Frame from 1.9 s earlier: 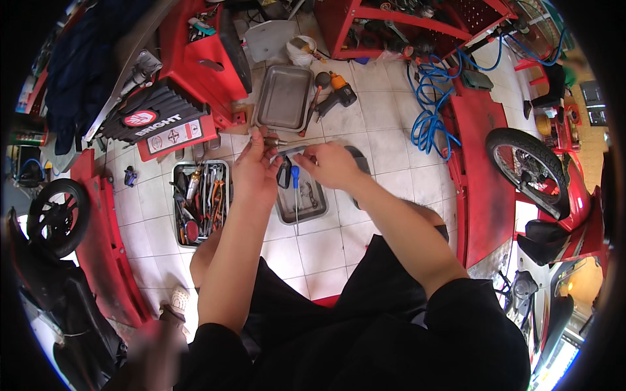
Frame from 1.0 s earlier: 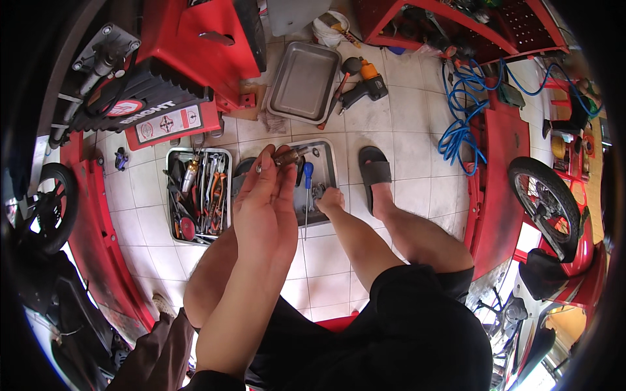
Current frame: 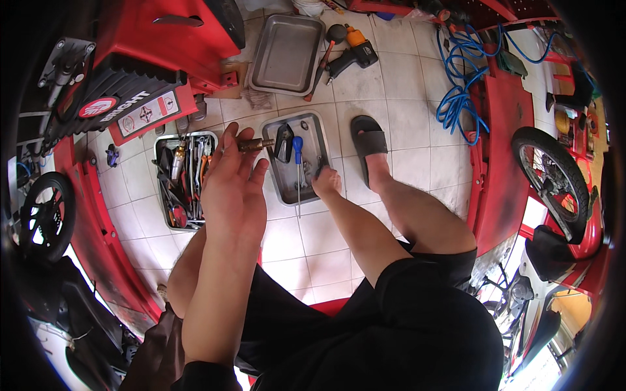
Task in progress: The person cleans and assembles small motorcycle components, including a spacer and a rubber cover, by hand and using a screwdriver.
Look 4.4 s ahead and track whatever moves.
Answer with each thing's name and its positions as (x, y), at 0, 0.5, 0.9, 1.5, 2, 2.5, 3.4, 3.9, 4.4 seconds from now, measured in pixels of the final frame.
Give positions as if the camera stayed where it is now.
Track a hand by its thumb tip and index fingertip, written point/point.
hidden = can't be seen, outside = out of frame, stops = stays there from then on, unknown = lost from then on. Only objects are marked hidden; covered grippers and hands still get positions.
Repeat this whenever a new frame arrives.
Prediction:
metal ball stud: (253, 145) (237, 148) (300, 118) hidden hidden hidden hidden hidden hidden
left hand: (226, 140)/(237, 127) (210, 139)/(219, 127) (219, 138)/(222, 130) (212, 152)/(216, 131) (196, 161)/(201, 144) (252, 147)/(262, 133) (260, 152)/(271, 139) stops
right hand: (312, 175)/(321, 174) (241, 137)/(252, 148) (305, 124)/(306, 139) (306, 161)/(306, 166) (309, 177)/(311, 177) (314, 167)/(317, 159) (308, 163)/(307, 157) stops

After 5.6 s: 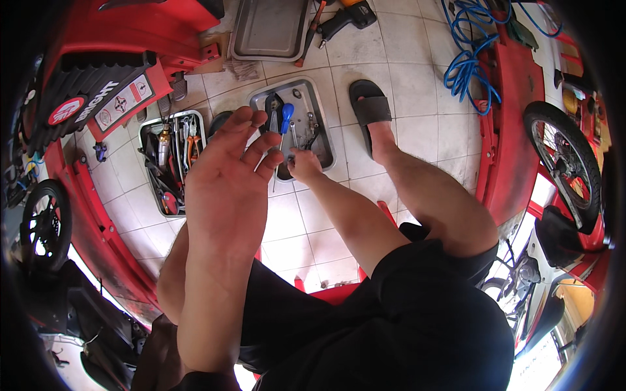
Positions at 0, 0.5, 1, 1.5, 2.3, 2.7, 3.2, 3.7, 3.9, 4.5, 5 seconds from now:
metal ball stud: hidden hidden hidden hidden hidden hidden hidden hidden (332, 100) (302, 129) (288, 138)
dark oval retaining plate: hidden hidden (304, 93) hidden hidden hidden (325, 109) (284, 115) (253, 104) (242, 124) (270, 117)
left hand: (232, 132)/(249, 114) (232, 130)/(246, 113) (201, 117)/(205, 100) (160, 132)/(173, 111) (174, 128)/(189, 104) (178, 135)/(192, 111) (210, 121)/(218, 99) (287, 138)/(283, 103) (249, 121)/(252, 93) (227, 135)/(254, 109) (263, 134)/(258, 110)
right hand: (287, 163)/(291, 157) (295, 164)/(295, 166) (297, 98)/(298, 93) (343, 140)/(349, 136) (359, 143)/(364, 143) (352, 158)/(363, 161) (330, 102)/(331, 115) (289, 110)/(281, 106) (341, 77)/(304, 50) (308, 152)/(296, 84) (296, 150)/(280, 88)

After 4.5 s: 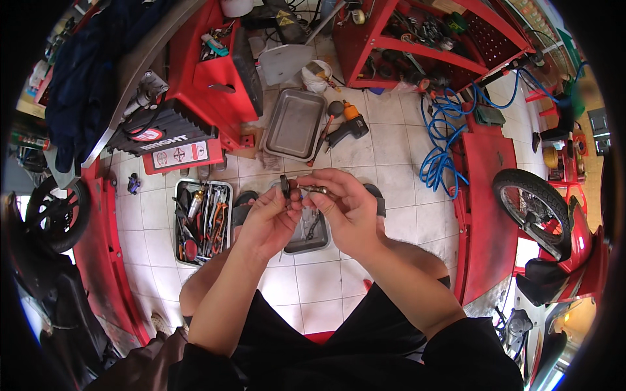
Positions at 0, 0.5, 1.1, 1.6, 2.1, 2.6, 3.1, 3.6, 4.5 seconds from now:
black mirror housing: (287, 199) (287, 199) (287, 199) (287, 199) (277, 198) (286, 198) (299, 199) (296, 196) (303, 204)
metal ball stud: (314, 189) (307, 193) (298, 189) (318, 170) (378, 136) (378, 137) (336, 169) (322, 189) (321, 197)
dark oval retaining plate: (286, 187) (298, 187) (297, 186) (312, 166) (379, 136) (379, 138) (326, 165) hidden hidden
left hand: (278, 190)/(292, 181) (294, 194)/(293, 183) (289, 194)/(292, 182) (280, 190)/(283, 184) (274, 207)/(272, 202) (288, 205)/(283, 199) (309, 197)/(296, 169) (309, 194)/(302, 172) (305, 192)/(306, 178)
right hand: (315, 198)/(314, 171) (309, 201)/(308, 172) (302, 201)/(308, 166) (311, 181)/(318, 169) (383, 145)/(378, 138) (383, 145)/(377, 136) (323, 175)/(331, 165) (320, 196)/(314, 184) (320, 182)/(310, 163)

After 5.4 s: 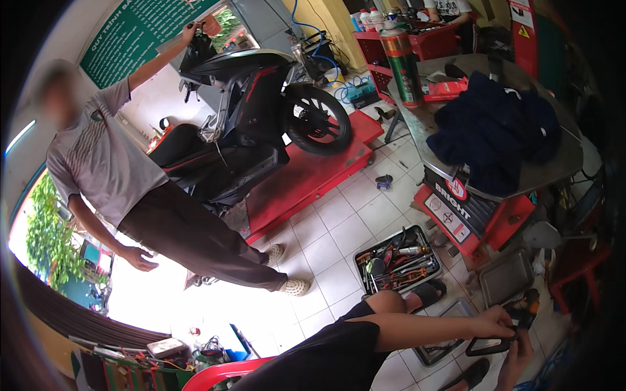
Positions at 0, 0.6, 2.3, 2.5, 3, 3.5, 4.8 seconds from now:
black mirror housing: (488, 345) (496, 344) hidden (523, 309) (522, 316) (515, 305) (517, 307)
left hand: (509, 333)/(509, 331) (515, 335)/(515, 329) (519, 334)/(519, 324) (518, 311)/(517, 302) (517, 308)/(504, 320) (504, 309)/(503, 317) (511, 312)/(511, 311)

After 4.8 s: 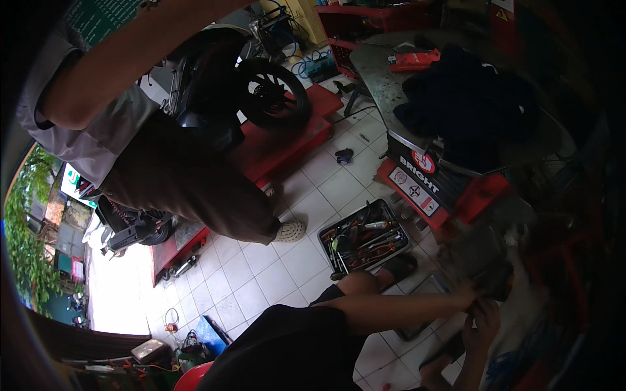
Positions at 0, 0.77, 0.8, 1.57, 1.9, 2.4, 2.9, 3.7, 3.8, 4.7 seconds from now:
black mirror housing: (492, 285) (483, 284) (484, 284) (483, 278) (483, 280) (482, 280) (477, 241) (475, 251) (476, 253) (477, 256)
left hand: (486, 290)/(485, 288) (480, 284)/(478, 295) (480, 284)/(478, 295) (481, 280)/(478, 292) (482, 282)/(479, 292) (479, 286)/(476, 293) (477, 242)/(481, 251) (475, 248)/(483, 258) (475, 249)/(484, 259) (474, 254)/(484, 262)
right hand: (475, 313)/(476, 304) (469, 323)/(473, 315) (469, 324)/(473, 317) (473, 316)/(477, 308) (472, 316)/(476, 310) (471, 318)/(475, 310) (447, 322)/(448, 319) (408, 320)/(408, 321) (403, 324)/(404, 324) (405, 314)/(409, 312)

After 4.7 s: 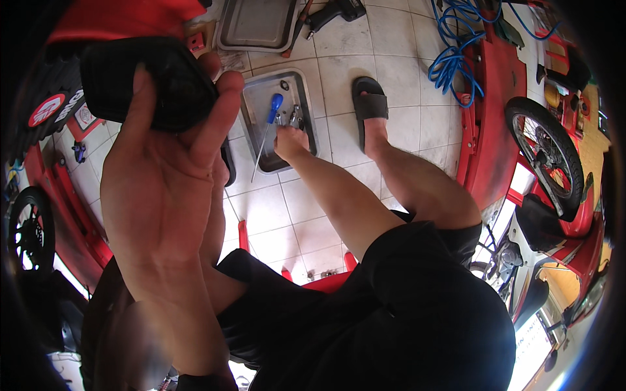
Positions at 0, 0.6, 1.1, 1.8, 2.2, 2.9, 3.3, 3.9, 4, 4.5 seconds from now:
black mirror housing: (150, 83) (148, 84) (176, 56) (249, 55) (266, 53) (266, 56) (265, 57) (234, 61) (236, 61) (265, 57)
left hand: (138, 93)/(185, 55) (133, 91)/(182, 55) (176, 59)/(231, 60) (215, 62)/(289, 81) (234, 63)/(295, 90) (243, 65)/(295, 88) (243, 67)/(295, 93) (203, 70)/(274, 73) (208, 69)/(273, 76) (239, 70)/(288, 85)
right hand: (280, 141)/(280, 132) (289, 119)/(288, 117) (297, 75)/(301, 72) (296, 103)/(294, 85) (301, 114)/(304, 94) (301, 115)/(299, 97) (308, 101)/(309, 90) (289, 140)/(273, 95) (290, 136)/(274, 94) (311, 114)/(301, 93)

